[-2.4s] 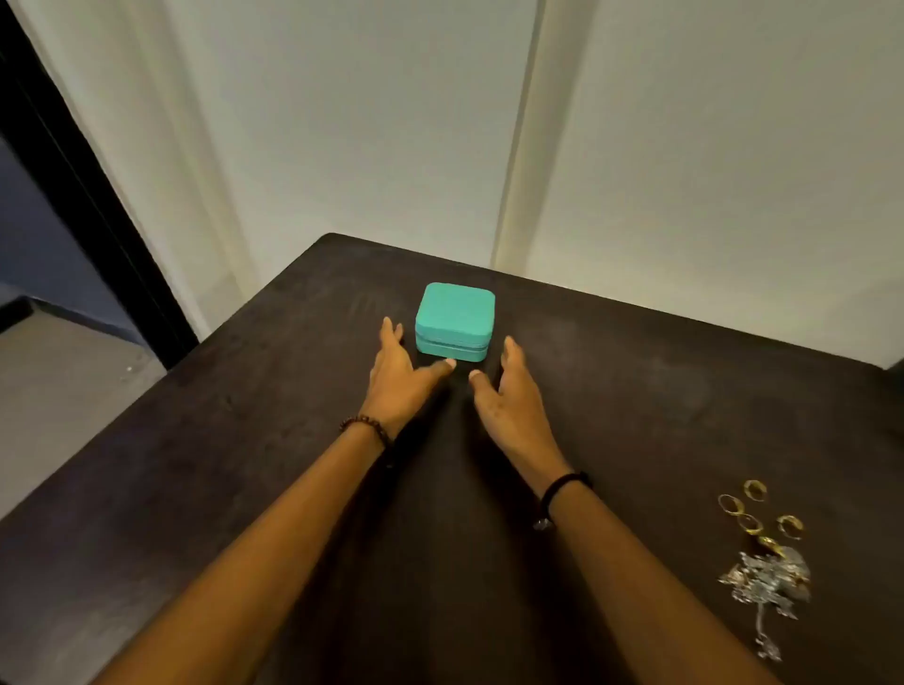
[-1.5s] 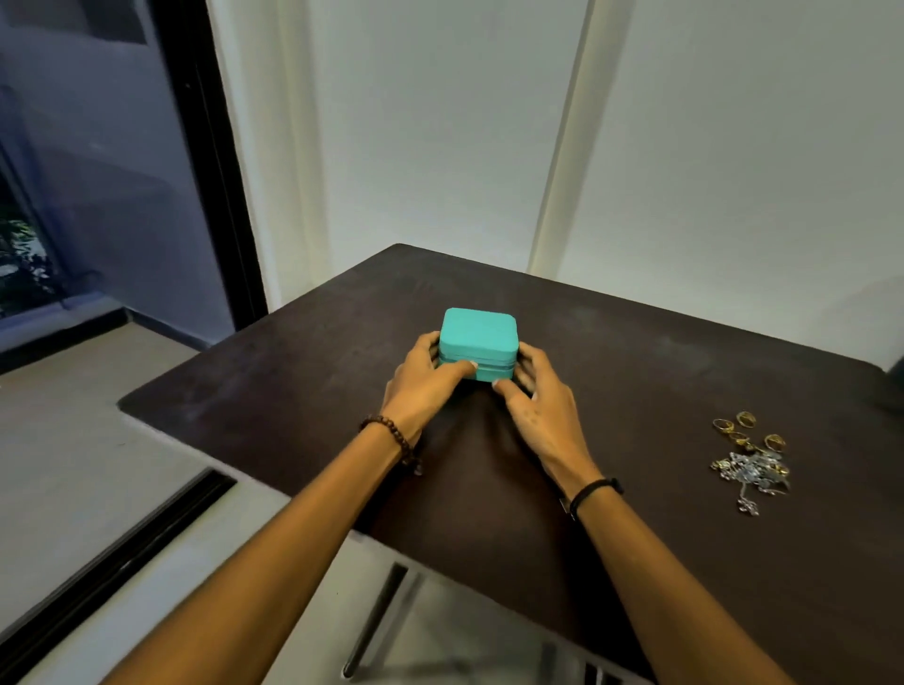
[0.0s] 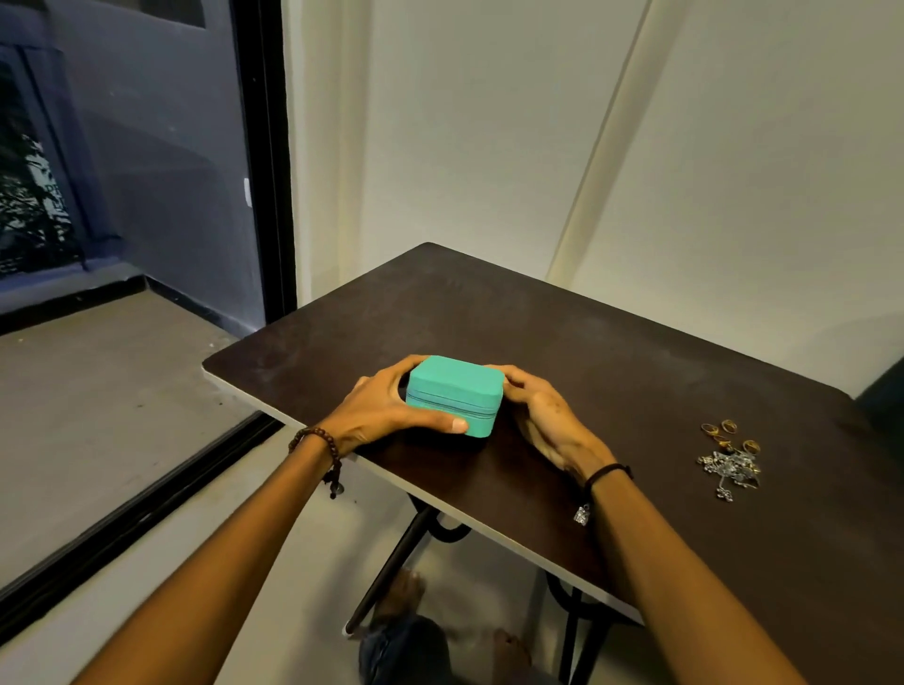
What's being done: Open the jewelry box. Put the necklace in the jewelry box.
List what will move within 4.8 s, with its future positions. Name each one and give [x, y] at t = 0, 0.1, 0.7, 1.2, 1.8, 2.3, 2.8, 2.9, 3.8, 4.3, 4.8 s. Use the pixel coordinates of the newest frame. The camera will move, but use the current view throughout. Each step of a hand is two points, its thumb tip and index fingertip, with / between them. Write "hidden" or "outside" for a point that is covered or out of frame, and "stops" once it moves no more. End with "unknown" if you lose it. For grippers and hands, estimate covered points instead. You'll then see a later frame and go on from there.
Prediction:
turquoise jewelry box: [455, 394] [453, 390] [437, 373] [421, 368] [435, 388] [432, 376] [427, 376] [428, 369] [428, 356] stops
left hand: [459, 422]/[448, 366] [456, 417]/[445, 365] [455, 404]/[420, 347] [448, 402]/[409, 342] [447, 410]/[367, 316] [446, 411]/[391, 320] [430, 414]/[403, 328] [430, 415]/[399, 318] stops
right hand: [498, 382]/[477, 375] [493, 382]/[476, 378] [476, 395]/[476, 394] [433, 400]/[425, 384] [385, 346]/[392, 349] [412, 326]/[421, 336] [457, 374]/[452, 342] [465, 336]/[455, 334] [447, 341]/[450, 346] [455, 333]/[453, 336] [456, 314]/[450, 326]

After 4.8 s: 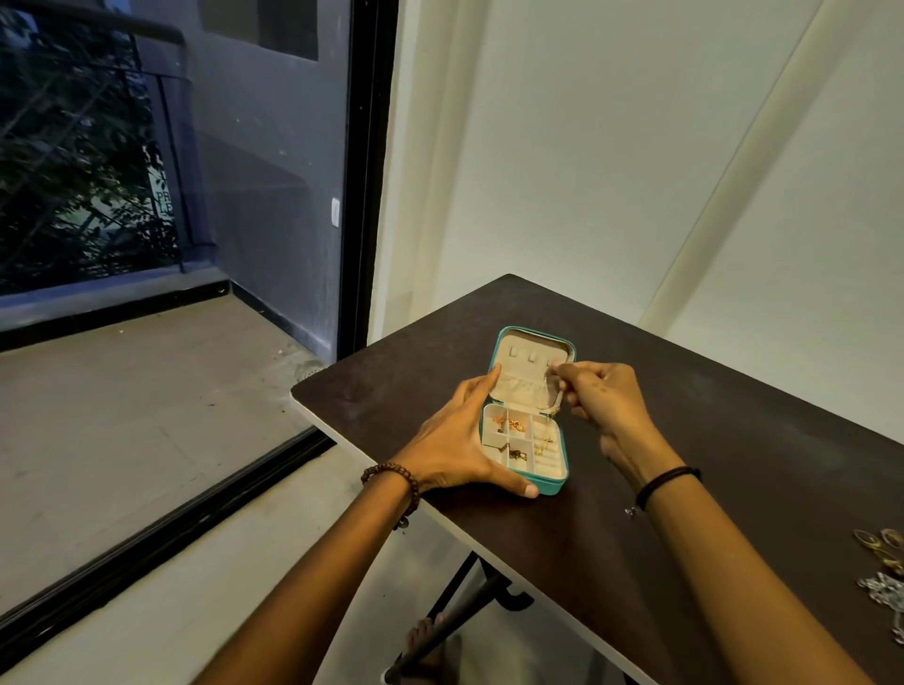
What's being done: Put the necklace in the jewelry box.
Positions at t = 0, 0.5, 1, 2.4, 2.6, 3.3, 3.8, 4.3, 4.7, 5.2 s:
gold necklace with heart pendant: [548, 400] [546, 396] [633, 455] [863, 589] [866, 613] [724, 539] [720, 528] [721, 543] stops
left hand: [531, 483]/[497, 366] [534, 488]/[500, 365] [622, 410]/[620, 396] outside/[872, 473] [878, 473]/[858, 478] [732, 465]/[728, 461] [706, 442]/[712, 433] [576, 403]/[582, 395] [485, 413]/[476, 385] [480, 413]/[473, 397]
right hand: [557, 366]/[549, 377] [560, 348]/[546, 350] [654, 342]/[624, 350] outside/[883, 487] outside/[876, 498] [740, 465]/[738, 467] [716, 453]/[714, 455] [586, 414]/[580, 413] [520, 423]/[507, 410] [517, 422]/[508, 419]

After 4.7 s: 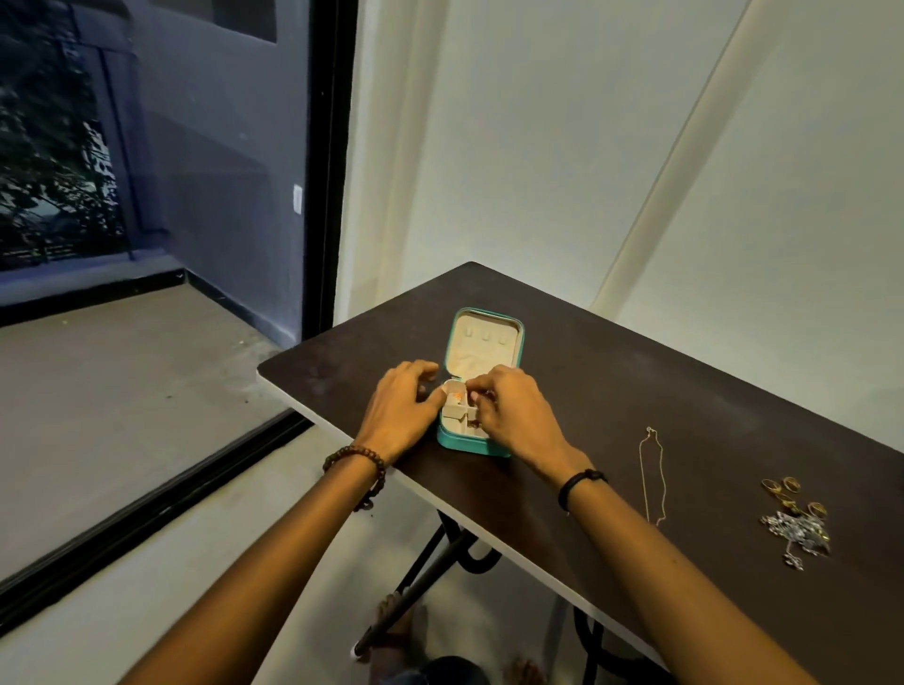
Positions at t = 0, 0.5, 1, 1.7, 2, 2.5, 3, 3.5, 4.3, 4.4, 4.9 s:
rose gold necklace with ring pendant: [469, 398] [463, 398] [461, 400] [564, 430] [623, 444] [662, 446] [673, 437] [668, 448] [683, 461] [680, 461] [675, 487]
left hand: [445, 386]/[437, 361] [441, 385]/[435, 372] [442, 386]/[437, 377] [548, 409]/[558, 428] [594, 403]/[598, 419] [639, 392]/[628, 398] [643, 373]/[637, 394] [671, 385]/[657, 408] [680, 404]/[667, 429] [679, 405]/[668, 432] [640, 392]/[637, 402]
right hand: [477, 394]/[466, 383] [475, 394]/[467, 391] [462, 389]/[465, 399] [560, 393]/[548, 406] [634, 421]/[607, 439] [701, 493]/[684, 463] [724, 479]/[699, 462] [698, 489]/[674, 481] [744, 491]/[723, 500] [743, 493]/[715, 489] [767, 469]/[756, 475]

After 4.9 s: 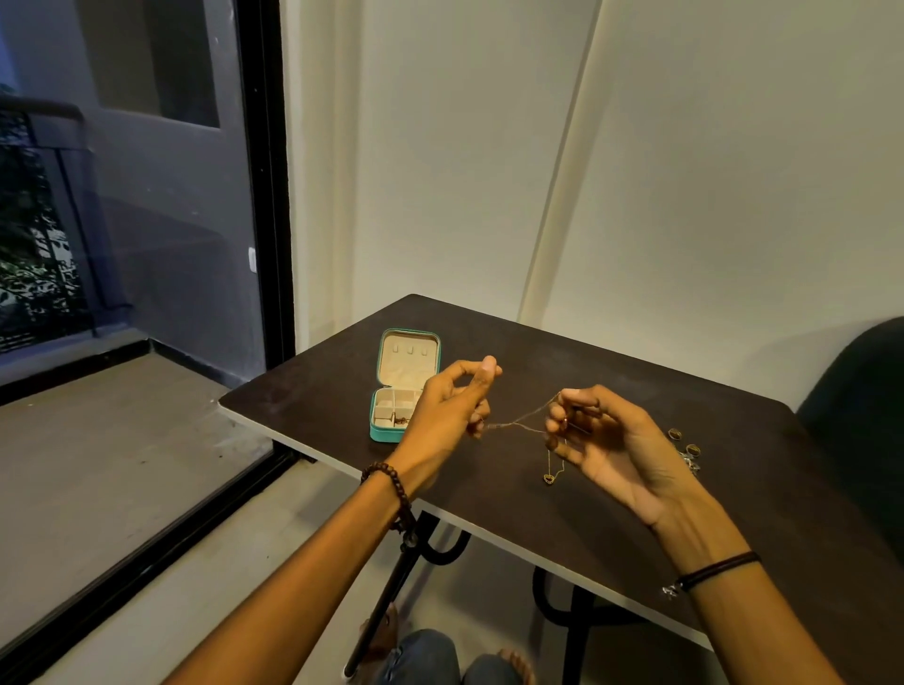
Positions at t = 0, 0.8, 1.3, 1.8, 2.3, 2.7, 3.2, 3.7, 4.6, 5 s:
rose gold necklace with ring pendant: [520, 422] [533, 425] [515, 392] [498, 435] [500, 426] [507, 429] [508, 440] [511, 441] [508, 423] [508, 423]
left hand: [490, 361]/[500, 372] [482, 357]/[499, 397] [515, 308]/[520, 339] [583, 334]/[568, 360] [538, 330]/[516, 360] [513, 341]/[511, 358] [508, 382]/[509, 382] [508, 384]/[504, 379] [388, 383]/[389, 373] [373, 395]/[367, 391]
right hand: [561, 394]/[557, 399] [586, 387]/[581, 396] [546, 416]/[539, 422] [551, 390]/[540, 359] [512, 359]/[508, 361] [527, 341]/[516, 366] [520, 371]/[517, 385] [513, 385]/[517, 391] [417, 398]/[412, 394] [389, 414]/[393, 415]

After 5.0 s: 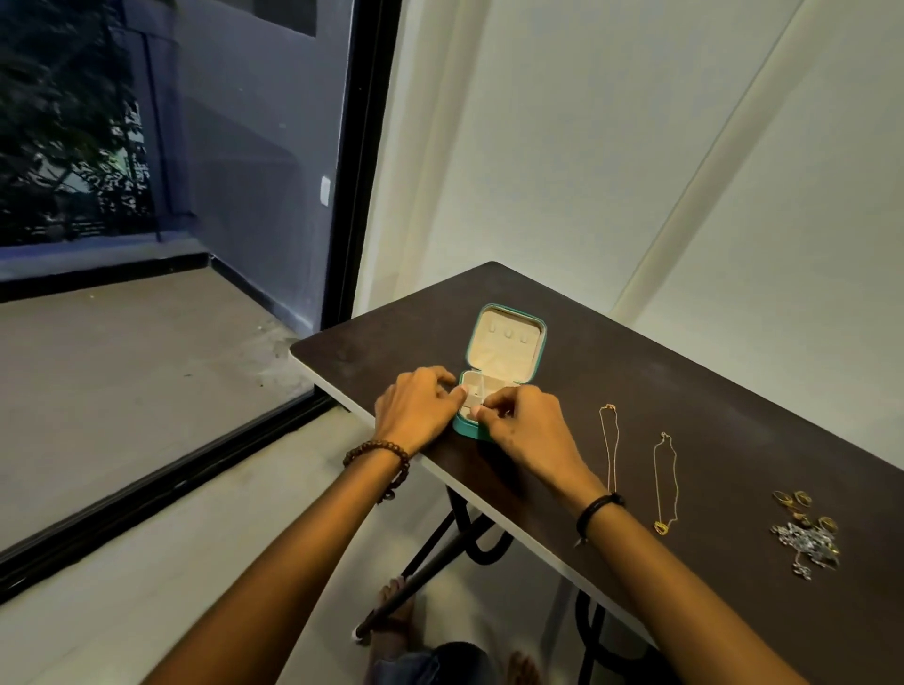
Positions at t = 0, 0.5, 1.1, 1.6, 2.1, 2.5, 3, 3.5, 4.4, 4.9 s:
thin dark gold pendant necklace: [489, 409] [484, 398] [478, 385] [585, 471] [637, 573] [665, 571] [723, 564] [697, 526] [638, 444] [585, 403]
left hand: [464, 382]/[453, 374] [434, 356]/[429, 354] [445, 355]/[449, 344] [577, 464]/[581, 478] [640, 511]/[635, 522] [634, 505]/[633, 516] [618, 499]/[641, 545] [647, 550]/[633, 572] [544, 491]/[543, 497] [567, 462]/[549, 471]
right hand: [479, 409]/[481, 409] [447, 372]/[454, 377] [490, 368]/[488, 371] [602, 462]/[587, 463] [659, 622]/[646, 566] [707, 607]/[693, 573] [773, 529]/[766, 501] [775, 468]/[763, 446] [729, 361]/[726, 352] [604, 329]/[602, 324]

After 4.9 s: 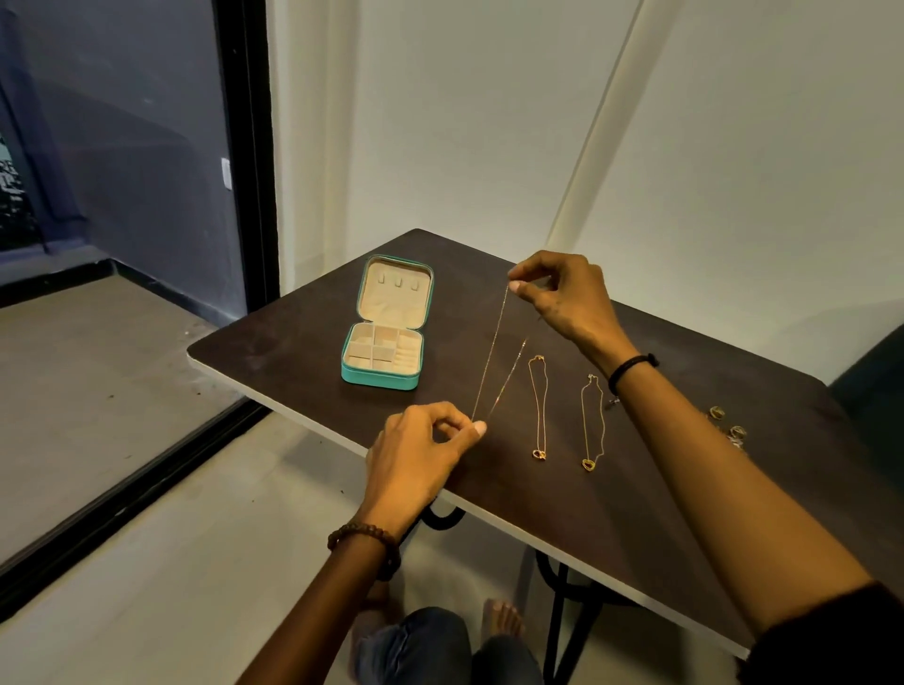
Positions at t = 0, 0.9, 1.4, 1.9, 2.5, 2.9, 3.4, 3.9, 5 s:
gold necklace with heart pendant: [592, 422] [592, 422] [592, 422] [597, 412] [626, 428] [695, 460] [753, 506] [766, 473] [682, 439]
thin dark gold pendant necklace: [500, 359] [478, 380] stops
left hand: [486, 419]/[472, 431] [479, 403]/[466, 402] [591, 423]/[582, 421] [616, 450]/[606, 440] [608, 437]/[610, 421] [646, 375]/[666, 396] [682, 367]/[688, 394] [671, 430]/[659, 431] [644, 486]/[641, 471]
right hand: [512, 282]/[511, 277] [490, 335]/[487, 328] [597, 360]/[594, 358] [590, 376]/[597, 382] [627, 386]/[619, 381] [693, 373]/[664, 370] [721, 364]/[684, 379] [753, 327]/[735, 358] [665, 339]/[658, 354]

